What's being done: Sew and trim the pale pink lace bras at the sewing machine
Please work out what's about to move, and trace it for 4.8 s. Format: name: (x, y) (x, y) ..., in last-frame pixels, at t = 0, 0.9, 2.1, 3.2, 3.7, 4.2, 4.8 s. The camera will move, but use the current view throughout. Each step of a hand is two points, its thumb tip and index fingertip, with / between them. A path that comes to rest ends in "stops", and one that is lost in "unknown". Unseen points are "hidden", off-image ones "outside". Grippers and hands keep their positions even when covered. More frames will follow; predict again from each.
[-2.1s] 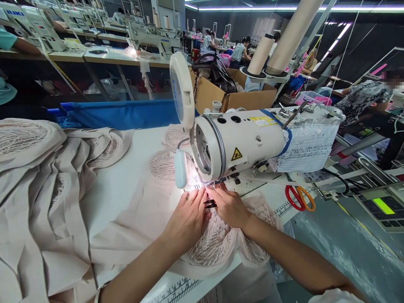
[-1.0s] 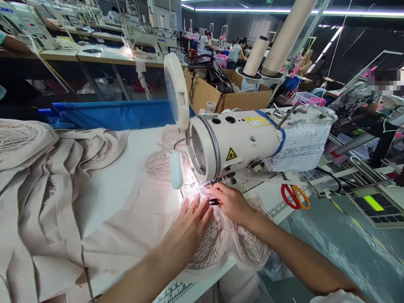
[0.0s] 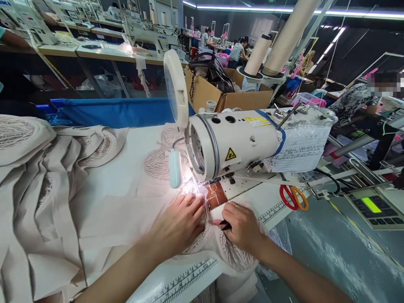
pale pink lace bra: (211, 231) (209, 214) (208, 205) (207, 202) stops
pale pink lace bra: (162, 155) (162, 155) (162, 155) (162, 155) (128, 158) (87, 161) (85, 162)
small black thread snips: (224, 225) (216, 202) (217, 194) (218, 198) (230, 180) (190, 242) (151, 185)
right hand: (217, 216)/(225, 224) (217, 201)/(203, 191) (213, 191)/(208, 191) (221, 192)/(205, 192) (227, 183)/(223, 177) (175, 242)/(180, 261) (153, 169)/(150, 179)

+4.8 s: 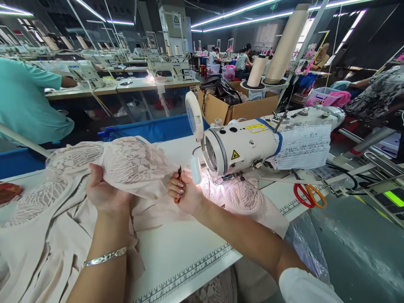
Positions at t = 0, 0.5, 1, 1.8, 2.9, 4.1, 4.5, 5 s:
pale pink lace bra: (136, 168) (161, 206) (209, 277) outside outside outside outside outside
small black thread snips: (179, 183) (203, 199) (239, 255) (265, 258) (304, 302) (297, 276) (286, 267) (291, 256)
right hand: (179, 171)/(178, 178) (191, 197)/(185, 220) (230, 269)/(235, 273) (267, 281)/(270, 277) outside (283, 291)/(283, 291) (266, 260)/(280, 267) (271, 267)/(277, 270)

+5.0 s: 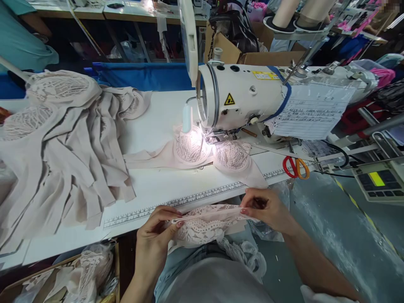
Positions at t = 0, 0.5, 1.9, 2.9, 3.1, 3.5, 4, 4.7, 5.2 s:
pale pink lace bra: (207, 226) (222, 235) (211, 223) (204, 224) (204, 224) (204, 222) (211, 225) (230, 225) (228, 221)
small black thread snips: (258, 204) (231, 225) (263, 204) (256, 197) (256, 197) (249, 196) (274, 191) (246, 213) (243, 209)
left hand: (180, 220)/(176, 222) (221, 229)/(219, 238) (186, 224)/(187, 219) (176, 218)/(170, 221) (178, 216)/(172, 219) (176, 216)/(170, 216) (181, 225)/(174, 227) (227, 216)/(229, 223) (227, 212)/(227, 218)
right hand: (238, 208)/(243, 211) (217, 231)/(221, 232) (246, 201)/(246, 206) (241, 197)/(244, 200) (240, 197)/(248, 200) (237, 192)/(236, 193) (258, 206)/(259, 204) (231, 216)/(230, 219) (232, 205)/(226, 211)

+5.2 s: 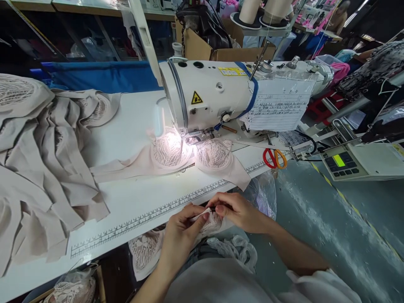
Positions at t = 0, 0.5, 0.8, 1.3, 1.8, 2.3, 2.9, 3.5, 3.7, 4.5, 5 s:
pale pink lace bra: (210, 223) (209, 222) (201, 222) (218, 252) (184, 235) (187, 201) stops
small black thread snips: (226, 207) (226, 203) (226, 214) (270, 261) (209, 220) (219, 201) (214, 147) (206, 157) (205, 157) (207, 145) (206, 151)
left hand: (210, 213)/(212, 219) (208, 212)/(209, 218) (201, 208)/(202, 213) unknown
right hand: (214, 206)/(210, 212) (213, 203)/(214, 205) (216, 219)/(218, 216) outside/(258, 273) (208, 221)/(211, 222) (205, 188)/(213, 197) (212, 145)/(210, 145) (211, 153)/(192, 149) (209, 153)/(192, 149) (200, 150)/(200, 147) (202, 152)/(203, 150)

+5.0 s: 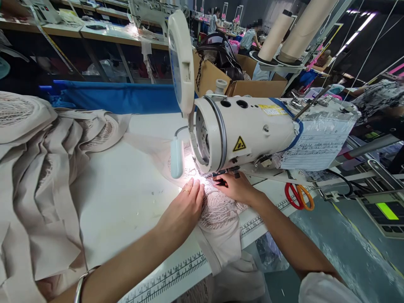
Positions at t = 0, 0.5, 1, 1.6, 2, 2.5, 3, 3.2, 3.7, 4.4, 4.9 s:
pale pink lace bra: (203, 194) (204, 193) (200, 191) (197, 192) (196, 192) (192, 188) (187, 182) (187, 182) (186, 180) (186, 177) (184, 177)
small black thread snips: (221, 183) (219, 188) (219, 189) (216, 191) (222, 195) (221, 196) (222, 196) (224, 198) (221, 197) (222, 191) (222, 201)
left hand: (193, 206)/(206, 191) (192, 203)/(204, 187) (186, 196)/(203, 183) (192, 190)/(203, 182) (203, 200)/(210, 192) (196, 189)/(201, 190) unknown
right hand: (216, 184)/(217, 181) (227, 185)/(206, 182) (224, 186)/(205, 181) (221, 188)/(205, 182) (221, 186)/(211, 191) (218, 185)/(205, 189) (220, 185)/(204, 188) (216, 188)/(204, 191) (217, 187)/(204, 189) (224, 183)/(214, 189) (213, 189)/(208, 195)

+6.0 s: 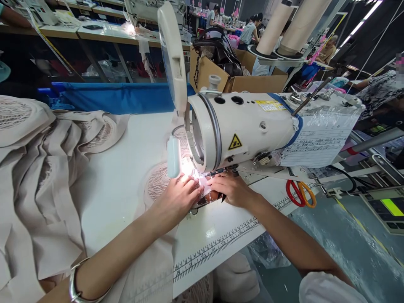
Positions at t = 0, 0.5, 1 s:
pale pink lace bra: (177, 173) (175, 170) (166, 159)
left hand: (196, 193)/(202, 190) (188, 191)/(203, 185) (182, 181)/(195, 178)
right hand: (214, 187)/(207, 190) (218, 185)/(209, 190) (223, 184)/(208, 189)

